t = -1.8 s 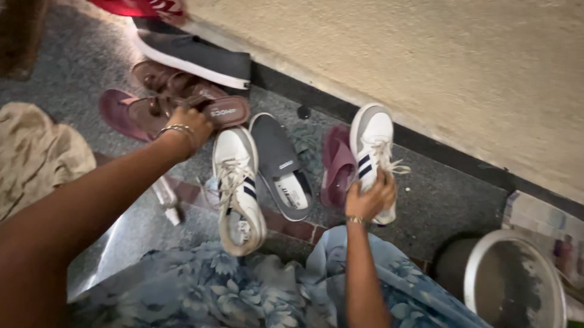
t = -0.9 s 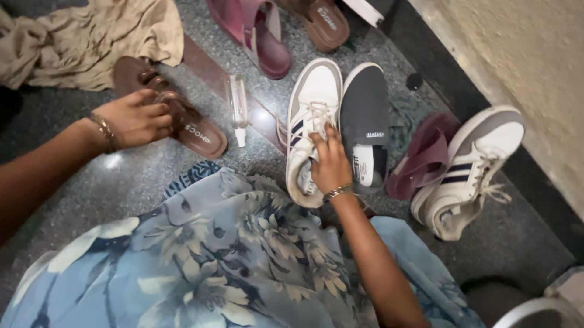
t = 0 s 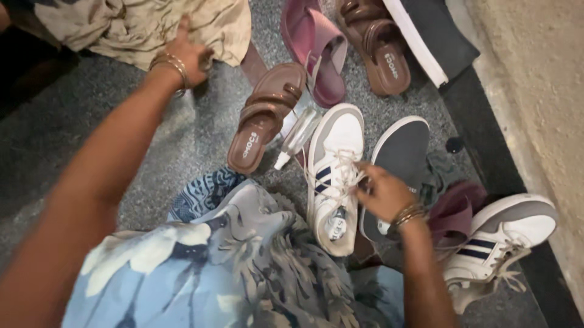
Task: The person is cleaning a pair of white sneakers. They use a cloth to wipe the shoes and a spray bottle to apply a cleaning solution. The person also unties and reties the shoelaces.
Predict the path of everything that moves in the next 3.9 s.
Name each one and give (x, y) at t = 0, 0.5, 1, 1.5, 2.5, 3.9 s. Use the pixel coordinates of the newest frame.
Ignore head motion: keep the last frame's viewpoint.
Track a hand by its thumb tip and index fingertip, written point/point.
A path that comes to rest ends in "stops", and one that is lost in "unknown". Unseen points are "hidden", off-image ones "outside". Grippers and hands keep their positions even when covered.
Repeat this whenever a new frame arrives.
beige cloth: (151, 29) (255, 32) (315, 112) (56, 66) (72, 118) (72, 118)
dark gray slip-on shoe: (433, 38) (433, 38) (433, 38) (433, 38) (402, 58) (282, 77)
left hand: (201, 75)/(209, 54) (251, 27)/(244, 2) (299, 125)/(309, 132) (84, 139)/(68, 116) (237, 119)/(222, 66) (264, 58)/(278, 59)
right hand: (355, 192)/(357, 165) (370, 156)/(400, 132) (330, 138)/(330, 121) (365, 151)/(370, 134) (374, 108)/(413, 93) (332, 176)/(352, 159)

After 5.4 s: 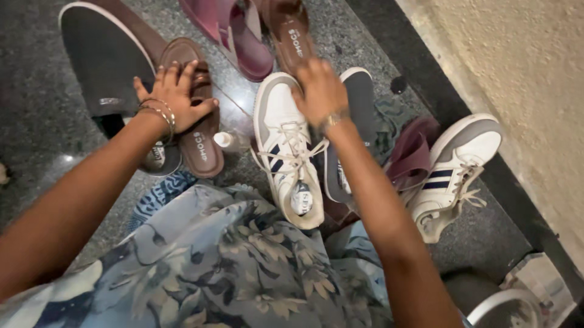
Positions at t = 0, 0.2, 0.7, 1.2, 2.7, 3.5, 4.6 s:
white sneaker with navy stripes: (287, 149) (287, 149) (287, 149) (287, 149) (287, 149) (291, 164) (279, 147)
white sneaker with navy stripes: (454, 175) (454, 175) (454, 175) (456, 161) (277, 26) (275, 47) (275, 47)
brown strappy sandal: (289, 32) (295, 20) (331, 39) stops
light gray sock: (301, 200) (301, 200) (301, 200) (301, 200) (301, 200) (301, 200) (317, 194)
left hand: (217, 104)/(191, 61) (221, 103)/(195, 60) (220, 99)/(196, 56) (215, 97)/(192, 52) (216, 106)/(191, 61) (223, 107)/(200, 65) (264, 157)/(273, 136)
right hand: (293, 90)/(299, 72) (290, 62)/(293, 22) (335, 121)/(347, 100) (427, 180)/(465, 182) (268, 3)/(295, 0) (313, 184)/(314, 162) (333, 198)/(335, 184)

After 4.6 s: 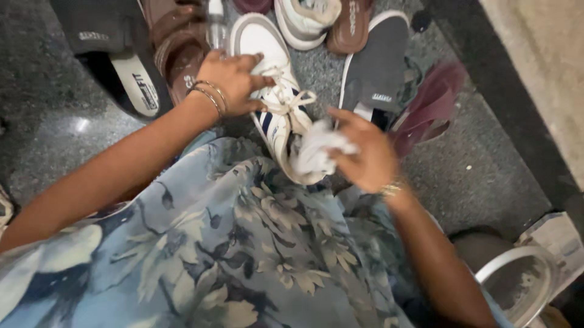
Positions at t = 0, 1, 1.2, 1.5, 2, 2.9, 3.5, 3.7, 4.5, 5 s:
white sneaker with navy stripes: (278, 100) (275, 114) (275, 114) (275, 114) (275, 114) (275, 114) (275, 114) (275, 114) (275, 114) (270, 96)
light gray sock: (319, 149) outside outside outside outside (341, 67) (392, 55) (321, 22) hidden hidden
light gray sock: hidden hidden outside outside outside (420, 129) (419, 20) (346, 10) hidden hidden
left hand: (261, 109)/(271, 85) (185, 37)/(182, 16) (121, 6)/outside (167, 44)/outside (190, 51)/outside (337, 77)/outside (291, 115)/(300, 50) (225, 28)/(229, 12) unknown
right hand: (337, 153)/(340, 138) outside outside (324, 10)/outside outside (443, 96)/(464, 64) (449, 48)/(462, 11) (415, 30)/(417, 2) (325, 112)/(322, 104) (277, 126)/(276, 121)

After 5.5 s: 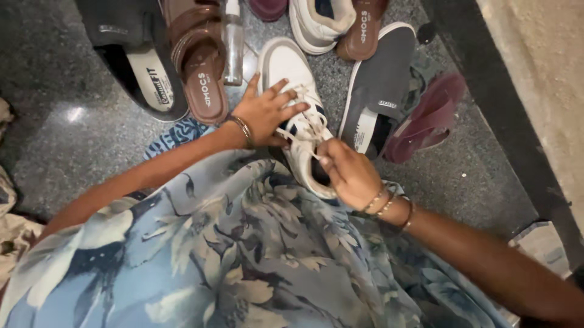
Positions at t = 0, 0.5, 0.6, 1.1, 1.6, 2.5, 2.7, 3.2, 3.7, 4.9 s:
white sneaker with navy stripes: (299, 114) (293, 105) (293, 104) (293, 105) (301, 99) (300, 112) (291, 104) (287, 96) (278, 70) (276, 77)
left hand: (280, 137)/(306, 101) (276, 104)/(301, 85) (274, 106)/(301, 86) (277, 112)/(303, 85) (289, 128)/(296, 105) (308, 114)/(300, 104) (261, 95)/(256, 86) (288, 128)/(241, 73) (282, 108)/(247, 64) (282, 99)/(279, 89)
right hand: (327, 157)/(326, 154) (344, 196)/(331, 182) (337, 179)/(322, 161) (339, 111)/(337, 109) (403, 105)/(405, 90) (320, 125)/(325, 117) (369, 115)/(375, 113) (302, 138)/(316, 104) (301, 107)/(305, 83) (296, 92)/(309, 89)

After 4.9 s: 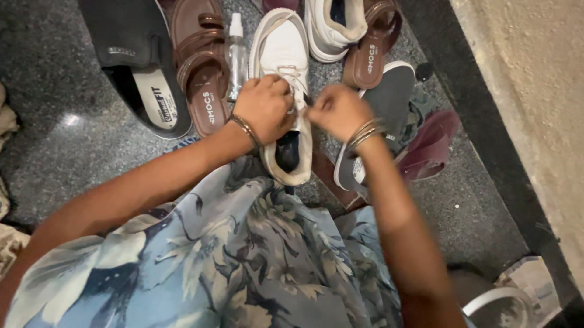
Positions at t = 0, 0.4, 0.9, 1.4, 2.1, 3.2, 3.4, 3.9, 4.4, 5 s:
left hand: (291, 117)/(289, 106) (281, 102)/(281, 103) (295, 110)/(292, 98) (258, 107)/(253, 85) (227, 115)/(221, 107) (278, 128)/(266, 106) (276, 128)/(266, 117) (271, 127)/(263, 121) (272, 125)/(264, 118) (276, 121)/(267, 108)
right hand: (306, 111)/(319, 109) (311, 121)/(320, 125) (304, 120)/(318, 121) (305, 119)/(318, 122) (318, 117)/(332, 119) (311, 109)/(317, 97) (292, 122)/(296, 99) (348, 111)/(351, 109) (289, 116)/(294, 113) (392, 120)/(415, 107)

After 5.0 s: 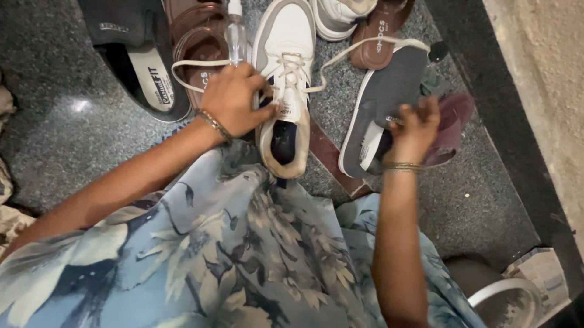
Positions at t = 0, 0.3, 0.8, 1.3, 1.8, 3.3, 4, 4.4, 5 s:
left hand: (276, 112)/(266, 98) (288, 98)/(287, 87) (284, 107)/(284, 89) (293, 100)/(289, 85) (281, 91)/(274, 73) (194, 67)/(186, 50) (258, 118)/(250, 111) (148, 51)/(112, 1) (280, 108)/(254, 101)
right hand: (397, 108)/(421, 93) (294, 121)/(313, 96) (303, 107)/(311, 98) (302, 109)/(309, 97) (305, 106)/(312, 97) (306, 106)/(313, 98) (305, 107)/(313, 97) (313, 103)/(322, 98) (286, 107)/(282, 84)

